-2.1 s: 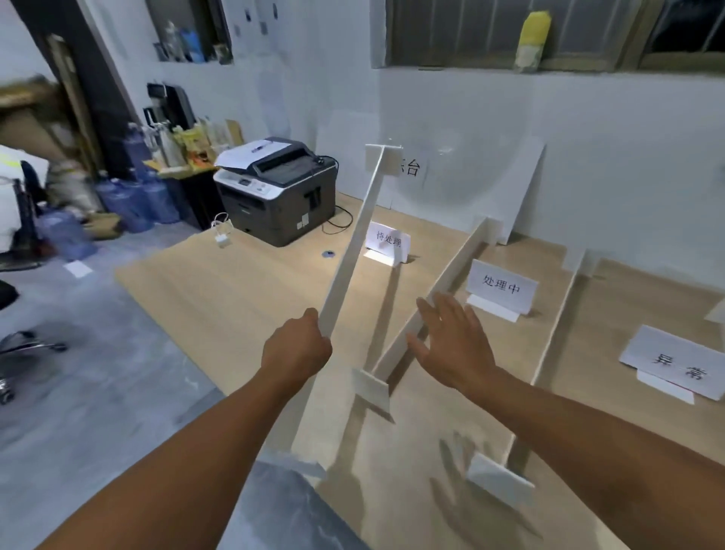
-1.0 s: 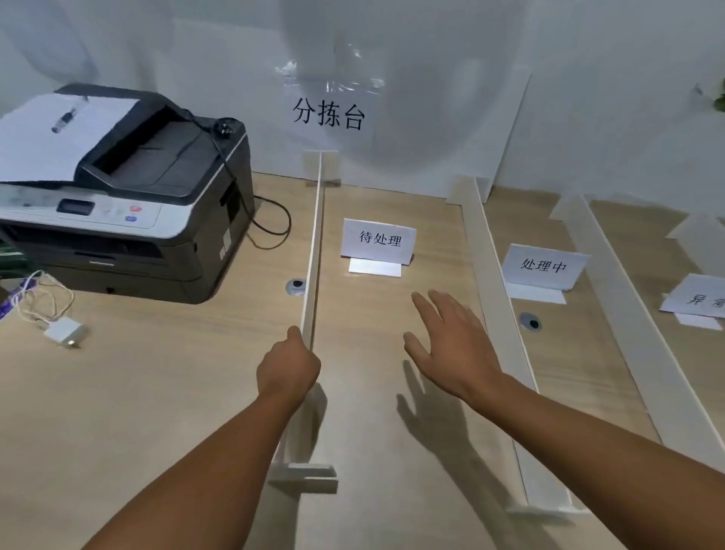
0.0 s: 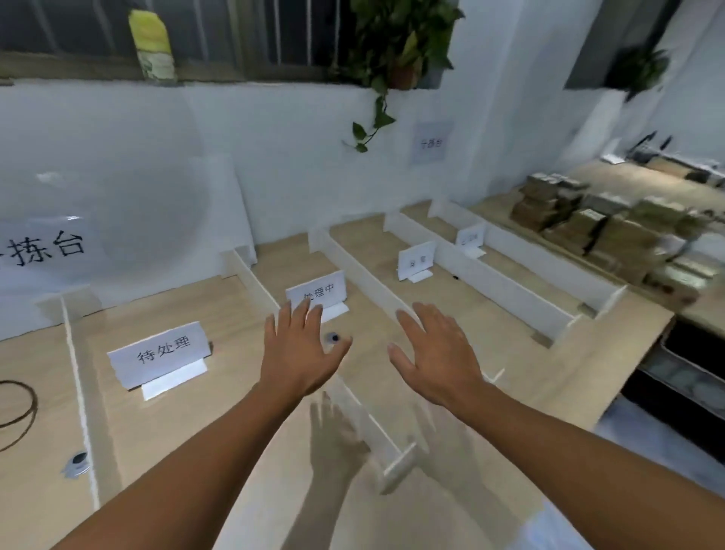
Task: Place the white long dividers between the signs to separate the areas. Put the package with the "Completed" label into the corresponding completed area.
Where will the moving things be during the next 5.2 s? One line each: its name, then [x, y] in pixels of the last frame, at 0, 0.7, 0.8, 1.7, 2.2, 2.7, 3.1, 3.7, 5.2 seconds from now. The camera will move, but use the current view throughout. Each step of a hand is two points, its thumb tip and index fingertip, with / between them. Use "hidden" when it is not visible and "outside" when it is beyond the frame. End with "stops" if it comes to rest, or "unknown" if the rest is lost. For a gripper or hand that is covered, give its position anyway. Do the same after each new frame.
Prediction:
small brown box with yellow Completed note: hidden [657, 211] [657, 211] [657, 211] [657, 211] [657, 210] [693, 199] [718, 223] [478, 269]
left hand: [347, 332]/[318, 303] outside/[700, 275] outside/[714, 272] outside [718, 206]/[681, 196] [693, 204]/[667, 189] outside/[713, 178] outside [499, 267]/[471, 256]
right hand: [392, 342]/[401, 308] outside outside outside outside/[712, 192] [685, 203]/[667, 196] outside/[706, 180] outside [501, 267]/[487, 251]

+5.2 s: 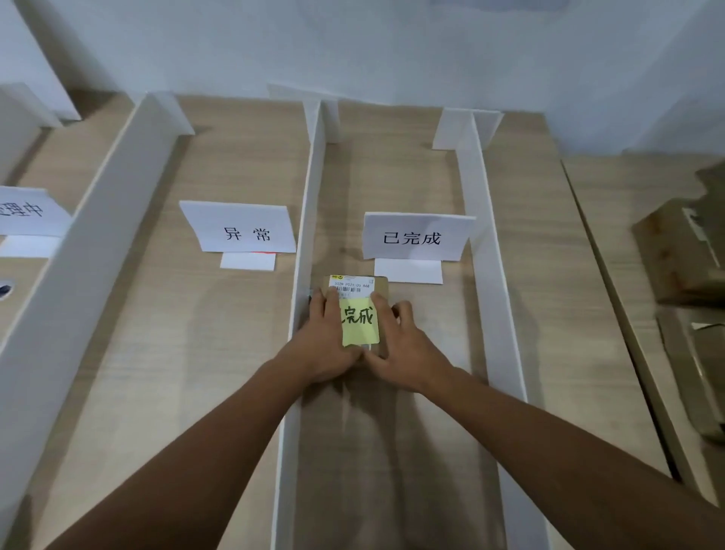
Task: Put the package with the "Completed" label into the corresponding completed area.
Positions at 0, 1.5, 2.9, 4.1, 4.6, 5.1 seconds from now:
small brown box with yellow Exception note and marker writing: hidden outside hidden [49, 400] [139, 310] [121, 301]
left hand: [362, 343]/[329, 282] outside unknown
right hand: [359, 348]/[374, 292] outside unknown

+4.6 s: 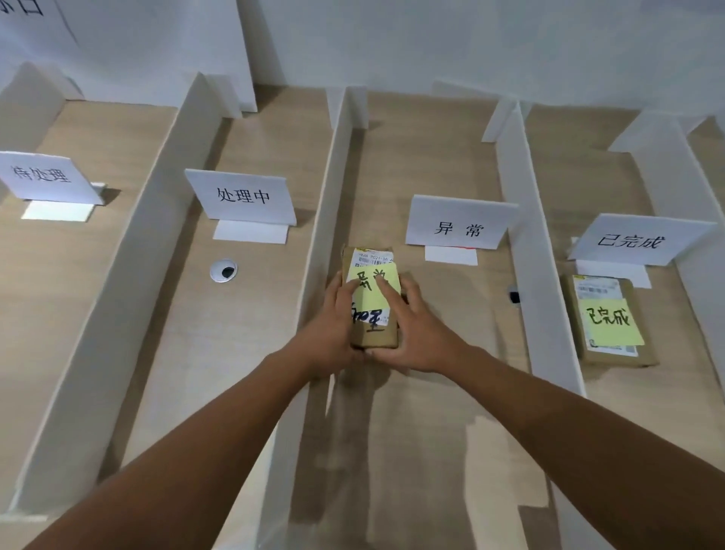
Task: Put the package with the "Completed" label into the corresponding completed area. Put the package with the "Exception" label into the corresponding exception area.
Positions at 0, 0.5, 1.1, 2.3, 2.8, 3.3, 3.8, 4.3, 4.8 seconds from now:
brown box marked 7786 with green Completed note: outside outside outside outside outside outside outside [608, 438] [662, 471]
left hand: [372, 354]/[354, 275] [393, 352]/[368, 265] outside outside outside outside outside [665, 489]/[615, 425] outside
right hand: [365, 353]/[380, 274] [393, 350]/[416, 270] unknown

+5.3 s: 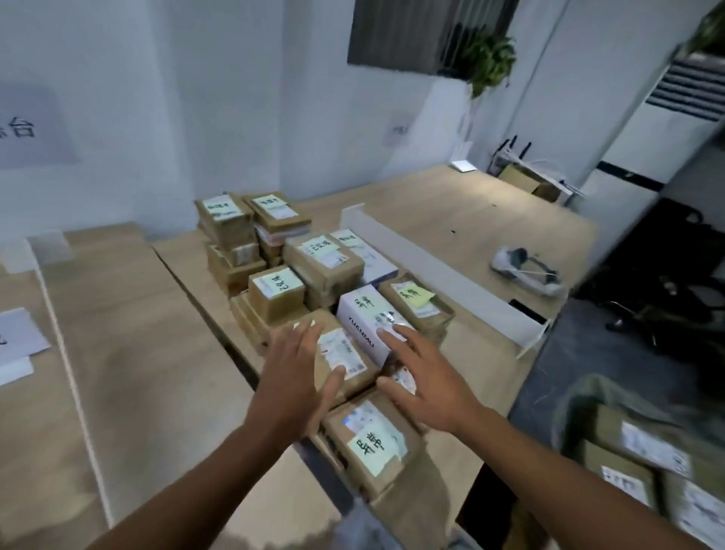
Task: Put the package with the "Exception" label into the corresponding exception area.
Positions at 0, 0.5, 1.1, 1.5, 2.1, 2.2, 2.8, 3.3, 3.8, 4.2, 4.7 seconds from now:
worn taped brown box with yellow Exception note: [416, 304] [416, 304] [410, 302] [434, 272] [59, 472] outside outside outside outside outside hidden
left hand: [339, 374]/[316, 326] [434, 320]/[404, 297] [427, 312]/[400, 294] [459, 283]/[435, 248] [114, 540]/outside outside unknown
right hand: [382, 376]/[383, 328] [461, 313]/[457, 286] [434, 310]/[426, 293] [456, 289]/[449, 262] [140, 497]/[90, 411] outside outside outside outside outside [218, 430]/[239, 373]

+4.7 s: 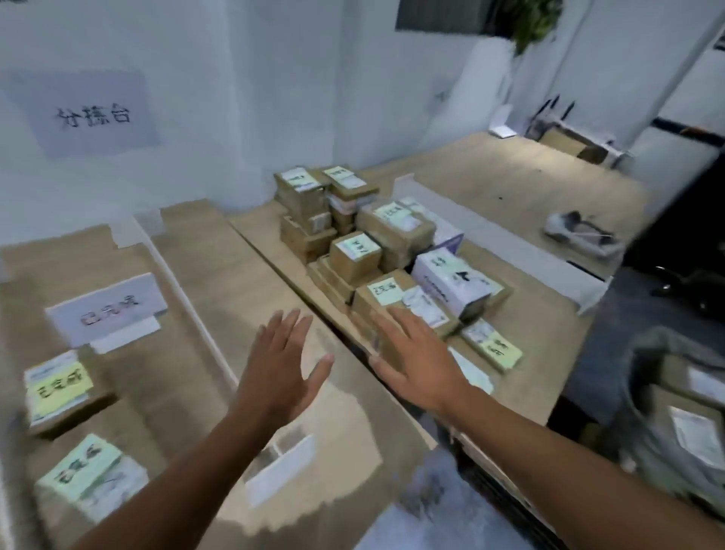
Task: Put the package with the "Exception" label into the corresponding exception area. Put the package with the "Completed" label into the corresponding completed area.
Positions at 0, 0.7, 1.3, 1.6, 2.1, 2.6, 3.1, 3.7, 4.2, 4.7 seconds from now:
white box with green Exception note: [451, 281] [455, 279] [448, 284] [436, 268] [207, 451] outside outside outside hidden hidden
left hand: [329, 354]/[306, 320] [473, 286]/[442, 268] [478, 283]/[449, 263] [477, 269]/[447, 243] [278, 523]/[201, 498] outside outside outside [331, 424]/[312, 382] [464, 324]/[441, 297]
right hand: [374, 353]/[379, 310] [501, 284]/[497, 261] [482, 280]/[471, 259] [487, 269]/[479, 226] [287, 510]/[247, 439] outside outside outside [378, 437]/[384, 382] [494, 330]/[490, 298]

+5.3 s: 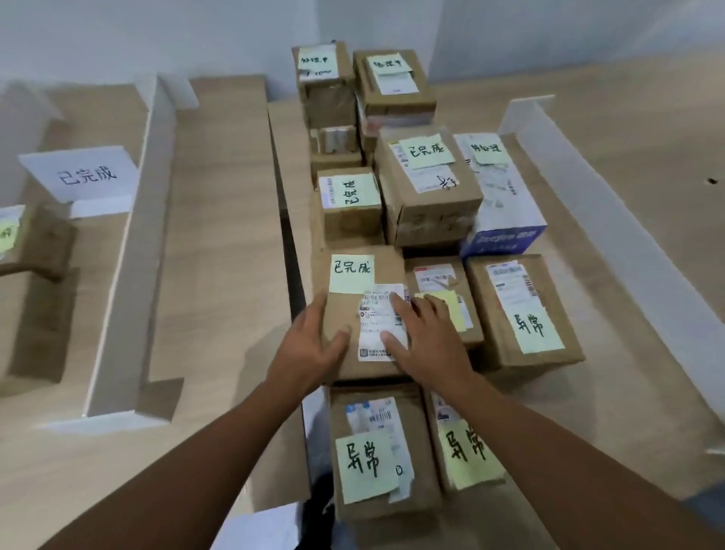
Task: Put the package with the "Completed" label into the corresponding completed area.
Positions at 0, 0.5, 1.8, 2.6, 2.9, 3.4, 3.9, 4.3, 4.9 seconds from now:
large brown box with green Completed note and shipping label: [362, 312] [310, 317] outside outside outside outside outside outside outside
left hand: [345, 327]/[321, 289] [284, 334]/[247, 286] outside outside outside outside outside outside outside
right hand: [385, 330]/[397, 292] [336, 333]/[346, 284] outside outside outside [1, 191]/[26, 144] outside outside outside

